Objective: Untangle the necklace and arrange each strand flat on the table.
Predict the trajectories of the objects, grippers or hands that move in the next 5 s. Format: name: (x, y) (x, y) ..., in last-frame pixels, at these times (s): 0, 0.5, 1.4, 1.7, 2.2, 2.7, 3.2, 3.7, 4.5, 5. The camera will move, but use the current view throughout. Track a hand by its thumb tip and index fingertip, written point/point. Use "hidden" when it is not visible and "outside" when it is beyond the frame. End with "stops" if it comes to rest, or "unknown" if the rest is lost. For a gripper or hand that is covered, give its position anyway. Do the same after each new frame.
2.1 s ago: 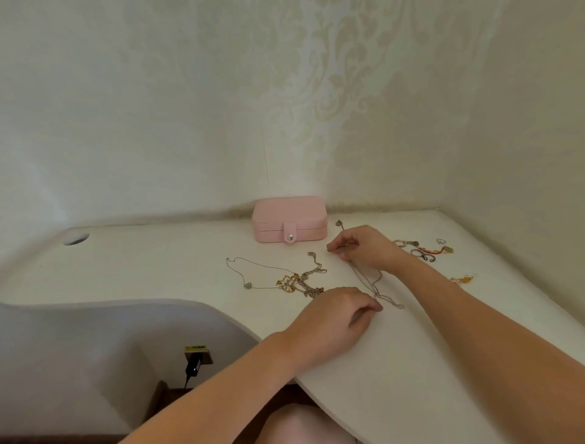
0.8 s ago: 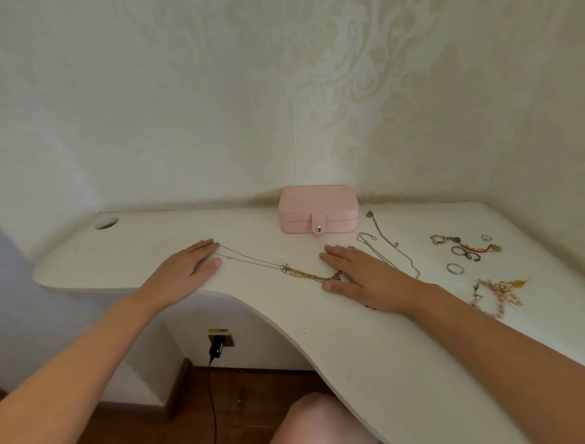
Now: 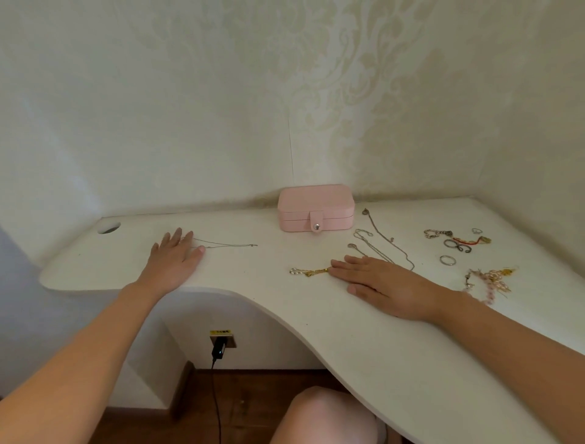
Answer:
tangled gold and silver necklace: (312, 272) (324, 276) (338, 288) (329, 273) (322, 270) (323, 270) (306, 269) (316, 262) (342, 285) (364, 284)
dark chunky chain necklace: (355, 248) (362, 283) (365, 277) (357, 279) (373, 275) (418, 279) (452, 282) (460, 280) (413, 286) (385, 289)
left hand: (200, 247)/(190, 231) (317, 287)/(306, 250) (311, 300)/(323, 273) (307, 287)/(305, 258) (288, 267)/(272, 248) (268, 265)/(235, 259) (296, 272)/(277, 249) (287, 271)/(267, 249) (322, 286)/(320, 262) (361, 285)/(362, 286)
right hand: (348, 285)/(328, 264) (352, 291)/(342, 255) (364, 285)/(348, 265) (363, 290)/(356, 259) (406, 275)/(397, 277) (488, 276)/(476, 276) (363, 277)/(349, 254) (368, 278)/(384, 251) (396, 292)/(393, 293) (376, 274)/(379, 280)

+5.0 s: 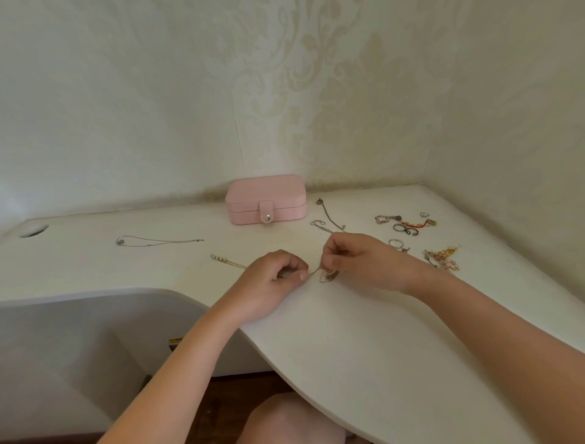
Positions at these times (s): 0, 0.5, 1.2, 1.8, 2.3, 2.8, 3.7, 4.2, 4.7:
tangled gold and silver necklace: (313, 272) (309, 251) (303, 236) (315, 247) (315, 242) (286, 244) (281, 253) (283, 238) (304, 230)
dark chunky chain necklace: (330, 275) (337, 260) (363, 284) stops
left hand: (308, 273)/(309, 274) (290, 251)/(296, 259) (264, 239)/(275, 241) (273, 243)/(283, 250) (266, 240)/(277, 246) (243, 235)/(245, 240) (244, 233)/(230, 246) (245, 237)/(223, 257) (238, 236)/(221, 255)
right hand: (321, 260)/(324, 265) (330, 240)/(332, 248) (343, 226)/(343, 242) (345, 258)/(348, 253) (361, 217)/(353, 229) (324, 221)/(326, 215) (330, 264)/(333, 258) (382, 204)/(368, 211) (454, 181)/(434, 181)

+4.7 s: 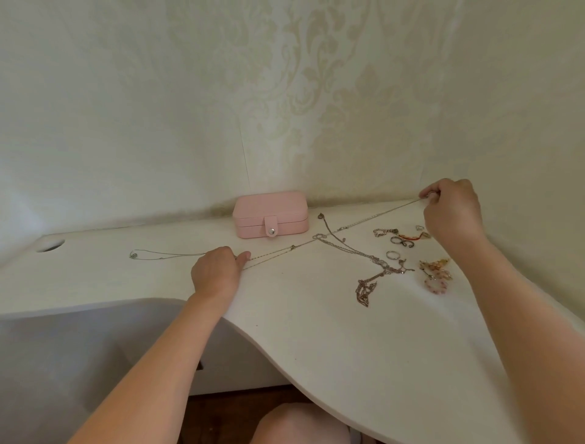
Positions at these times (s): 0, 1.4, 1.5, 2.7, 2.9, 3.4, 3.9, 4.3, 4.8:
tangled gold and silver necklace: (307, 243) (289, 268) (289, 268) (312, 260) (310, 263) (308, 265) stops
left hand: (244, 249)/(228, 267) (299, 271)/(306, 266) (303, 272)/(308, 265) (308, 266)/(311, 261) (305, 264)/(309, 265) (301, 262)/(305, 268) stops
right hand: (444, 197)/(426, 196) (303, 267)/(306, 268) (303, 265)/(307, 267) (306, 246)/(303, 242) (311, 245)/(306, 238) (311, 240)/(307, 239) (311, 262)/(310, 259) (303, 260)/(301, 256) (302, 262)/(299, 259)

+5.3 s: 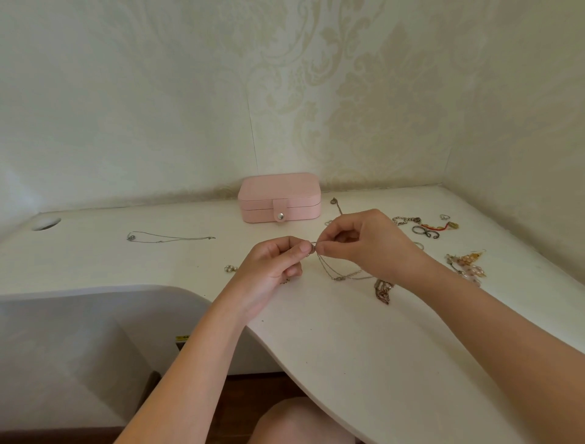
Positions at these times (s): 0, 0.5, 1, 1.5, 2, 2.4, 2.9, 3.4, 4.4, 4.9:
left hand: (312, 245)/(318, 256) (310, 242)/(314, 257) (306, 241)/(303, 257) (307, 233)/(310, 249) (301, 232)/(287, 253) (313, 248)/(310, 253) (325, 262)/(315, 262) (316, 259)/(303, 262) (310, 249)/(315, 251) (311, 249)/(310, 250)
right hand: (314, 247)/(317, 249) (318, 253)/(316, 255) (335, 236)/(322, 243) (324, 237)/(317, 248) (317, 221)/(311, 232) (320, 218)/(314, 227) (319, 221)/(312, 230) (334, 231)/(322, 245) (314, 245)/(313, 246) (313, 244)/(315, 246)

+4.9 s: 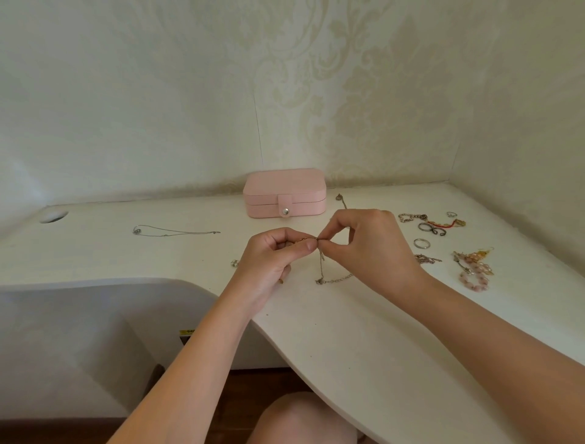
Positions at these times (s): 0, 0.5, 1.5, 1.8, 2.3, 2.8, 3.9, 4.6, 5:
tangled gold and silver necklace: (320, 250) (323, 255) (321, 254) (319, 254) (318, 251) (321, 255) (324, 240) (335, 252) (328, 243)
left hand: (317, 244)/(315, 245) (318, 246)/(319, 249) (317, 248)/(319, 247) (310, 244)/(317, 243) (313, 242)/(318, 243) (317, 253)/(316, 259) (312, 236)/(322, 245) (287, 226)/(296, 236) (266, 215)/(266, 237)
right hand: (319, 239)/(320, 241) (320, 252)/(324, 248) (321, 243)/(325, 246) (333, 228)/(331, 238) (315, 245)/(318, 238) (320, 246)/(318, 247) (340, 218)/(337, 222) (350, 238)/(346, 251) (353, 248)/(356, 208)

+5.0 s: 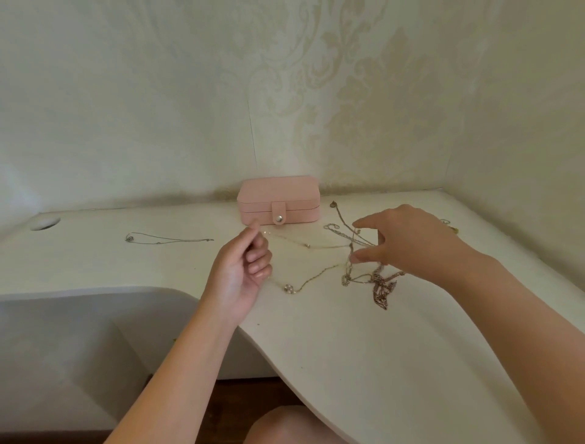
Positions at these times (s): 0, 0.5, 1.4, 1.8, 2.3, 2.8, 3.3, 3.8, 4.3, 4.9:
tangled gold and silver necklace: (320, 251) (337, 248) (349, 232) (350, 250) (345, 252) (355, 254) (339, 259) (332, 260) (330, 259) (333, 243)
left hand: (258, 222)/(257, 245) (259, 293)/(276, 293) (302, 272)/(296, 220) (323, 314)/(322, 238) (356, 256)/(352, 234) (347, 212)/(349, 234) (326, 217)/(332, 236) (322, 223)/(329, 239) (321, 223)/(332, 238) (328, 224)/(342, 217)
right hand: (345, 256)/(348, 215) (387, 227)/(404, 192) (387, 225)/(400, 187) (346, 216)/(370, 151) (338, 211)/(381, 149) (361, 185)/(370, 180) (370, 227)/(366, 225) (334, 260)/(333, 250) (333, 242)/(330, 244) (365, 196)/(360, 206)

